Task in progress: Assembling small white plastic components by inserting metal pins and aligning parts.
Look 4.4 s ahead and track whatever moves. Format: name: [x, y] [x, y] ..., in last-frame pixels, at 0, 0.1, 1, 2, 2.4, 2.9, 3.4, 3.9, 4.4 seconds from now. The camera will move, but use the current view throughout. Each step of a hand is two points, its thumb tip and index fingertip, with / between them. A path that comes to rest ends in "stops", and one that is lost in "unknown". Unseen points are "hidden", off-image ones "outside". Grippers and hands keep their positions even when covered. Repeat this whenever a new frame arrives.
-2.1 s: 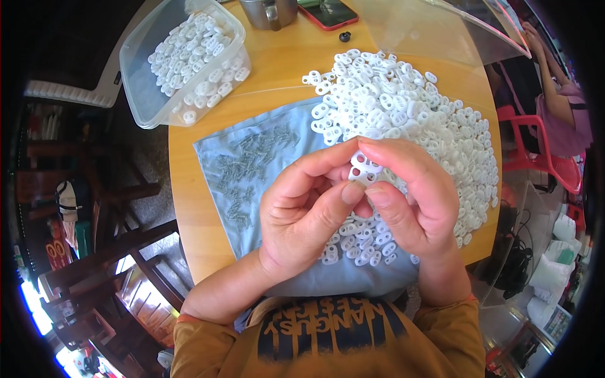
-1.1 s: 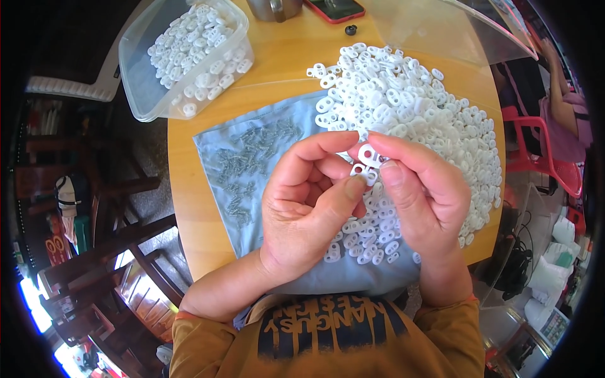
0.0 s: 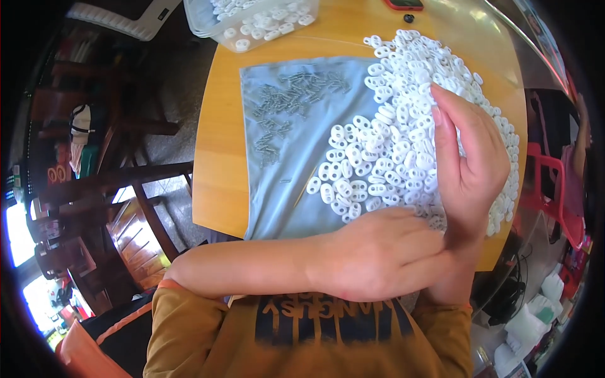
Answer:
white oval plastic cord-lock shell: hidden hidden [415, 114] [441, 130] [434, 130] [428, 134] [427, 123] [422, 125] [411, 129]
wooden toothpick: [304, 188] [304, 188] hidden hidden [306, 171] [404, 148] [404, 128] [397, 129] [393, 132]
left hand: [419, 266]/[443, 256] [382, 266]/[406, 258] [303, 191]/[299, 191] [295, 191]/[293, 180] [295, 178]/[299, 170] [375, 162]/[386, 142] [372, 136]/[388, 124] [373, 136]/[384, 126] [379, 140]/[388, 129]
right hand: [440, 113]/[439, 96] [444, 113]/[444, 96] [424, 126]/[422, 104] [476, 132]/[440, 106] [469, 133]/[432, 107] [465, 127]/[428, 110] [450, 123]/[429, 109] [449, 121]/[426, 112] [433, 127]/[419, 117]

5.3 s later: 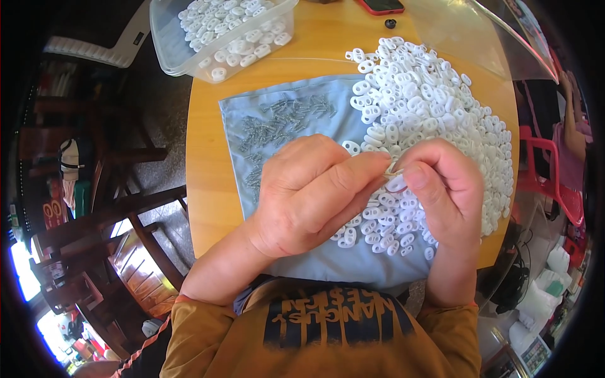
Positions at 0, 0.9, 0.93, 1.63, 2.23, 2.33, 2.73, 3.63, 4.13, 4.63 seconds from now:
white oval plastic cord-lock shell: [397, 180] [399, 170] [399, 170] [400, 177] [443, 171] [450, 170] [479, 166] [480, 168] [477, 170] [472, 179]
wooden toothpick: [390, 168] [389, 171] [389, 171] [379, 172] [381, 167] [384, 172] [322, 167] [226, 164] [233, 169] [233, 169]
small metal spring: hidden hidden hidden hidden [391, 162] [394, 164] [473, 138] [473, 139] [469, 142] [463, 150]
left hand: [359, 171]/[376, 161] [365, 177]/[385, 161] [366, 177]/[386, 161] [359, 177]/[376, 170] [364, 172]/[379, 161] [368, 172]/[383, 164] [288, 131]/[285, 121] [225, 179]/[221, 170] [262, 229]/[263, 221] [306, 243]/[307, 231]
right hand: [406, 167]/[403, 170] [395, 174]/[403, 161] [395, 174]/[403, 161] [398, 184]/[395, 167] [399, 167]/[401, 159] [396, 171]/[399, 165] [484, 141]/[474, 137] [488, 141]/[474, 150] [486, 143]/[470, 157] [479, 152]/[461, 157]

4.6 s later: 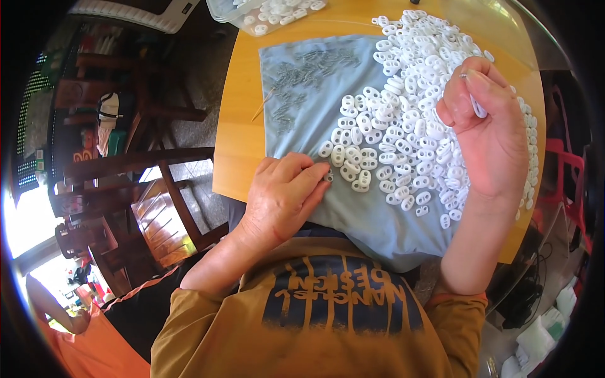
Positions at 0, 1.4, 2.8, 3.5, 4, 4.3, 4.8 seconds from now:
white oval plastic cord-lock shell: [477, 106] hidden hidden hidden hidden [442, 98] [444, 67]
small white plastic cord-lock insert: [327, 177] [431, 84] [426, 77] [426, 73] [419, 71] [415, 69] [413, 66]
small metal spring: [464, 77] [440, 90] [431, 83] [433, 76] [429, 74] stops
left hand: [322, 184]/[324, 169] [418, 103]/[419, 76] [413, 92]/[417, 80] [419, 91]/[419, 73] [419, 94]/[417, 81] [410, 80]/[407, 67] [406, 71]/[403, 63]
right hand: [479, 77]/[464, 85] [449, 89]/[449, 89] [435, 87]/[433, 87] [444, 83]/[441, 77] [432, 79]/[428, 82] [444, 74]/[439, 73] [459, 70]/[449, 56]

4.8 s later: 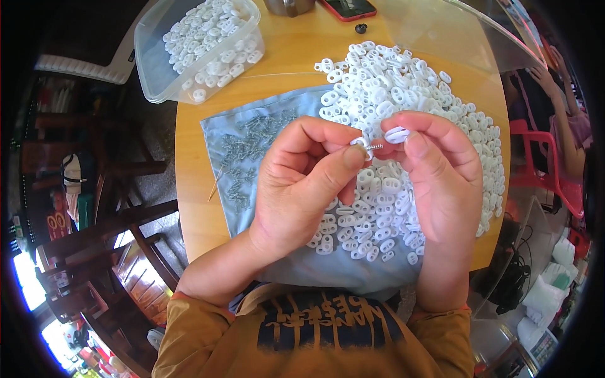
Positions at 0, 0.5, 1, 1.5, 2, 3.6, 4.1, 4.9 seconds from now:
white oval plastic cord-lock shell: [397, 135] [395, 145] [388, 147] [379, 144] [376, 144] [378, 143] [372, 141] [366, 142]
right hand: [414, 140]/[403, 118] [412, 164]/[407, 122] [397, 166]/[401, 133] [389, 158]/[387, 136] [386, 156]/[381, 135] [398, 161]/[384, 128] [385, 156]/[379, 131] [381, 158]/[373, 135]

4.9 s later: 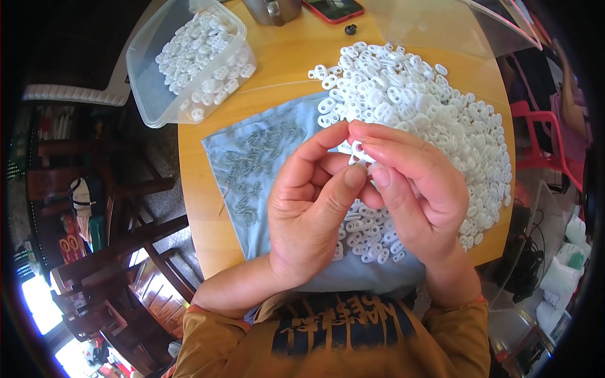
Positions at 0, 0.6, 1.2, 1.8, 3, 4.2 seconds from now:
white oval plastic cord-lock shell: [363, 151] [367, 156] [369, 158] [369, 158] [371, 170] [389, 178]
small white plastic cord-lock insert: [357, 162] [366, 169] [367, 169] [366, 166] hidden hidden
left hand: [355, 174]/[342, 121] [357, 187]/[347, 131] [354, 190]/[346, 138] [356, 185]/[352, 146] [362, 194]/[351, 156] [370, 204]/[374, 177]
right hand: [381, 165]/[369, 144] [383, 183]/[374, 142] [386, 185]/[373, 145] [386, 179]/[369, 134] [383, 194]/[366, 149] [399, 187]/[372, 151]

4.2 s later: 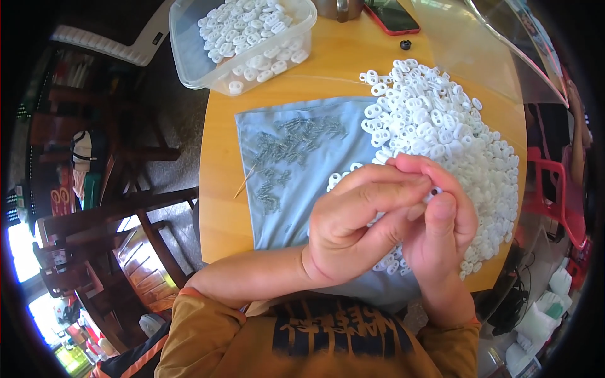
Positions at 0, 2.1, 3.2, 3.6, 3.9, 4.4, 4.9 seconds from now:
left hand: [408, 215]/[421, 190] [388, 285]/[402, 273] [287, 265]/[286, 259] [305, 276]/[307, 273] [305, 275]/[308, 271] [307, 271]/[308, 266] [303, 277]/[305, 270]
right hand: [441, 204]/[422, 166] [582, 197]/[585, 193] [360, 220]/[367, 218] [299, 237]/[292, 233] [299, 230]/[298, 228] stops

